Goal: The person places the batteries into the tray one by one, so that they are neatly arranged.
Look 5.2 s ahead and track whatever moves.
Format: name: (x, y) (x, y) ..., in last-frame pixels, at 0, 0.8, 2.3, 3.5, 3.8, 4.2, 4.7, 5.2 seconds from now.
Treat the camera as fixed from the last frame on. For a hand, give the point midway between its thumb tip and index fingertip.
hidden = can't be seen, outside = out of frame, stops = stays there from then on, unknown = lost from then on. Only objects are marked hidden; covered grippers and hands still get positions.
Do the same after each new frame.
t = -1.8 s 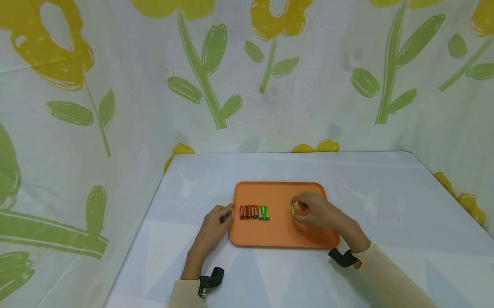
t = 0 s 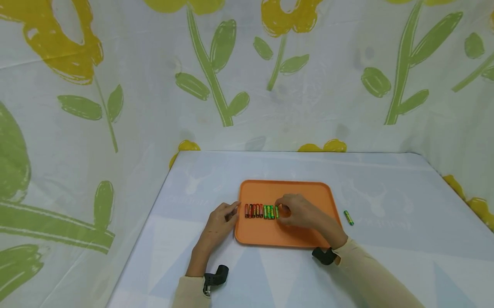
right hand: (276, 216) (280, 215) (309, 216) (328, 216) (332, 217) (337, 217) (344, 217) (348, 220)

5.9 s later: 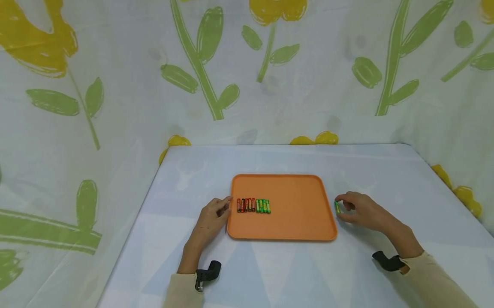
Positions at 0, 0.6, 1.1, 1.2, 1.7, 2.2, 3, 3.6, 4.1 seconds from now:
green battery: (337, 208) (327, 204) (316, 204) (313, 204) (306, 204) (297, 203) (287, 203) (281, 203) (277, 204)
right hand: (336, 212) (326, 210) (315, 209) (313, 209) (305, 209) (296, 208) (287, 208) (280, 208) (276, 208)

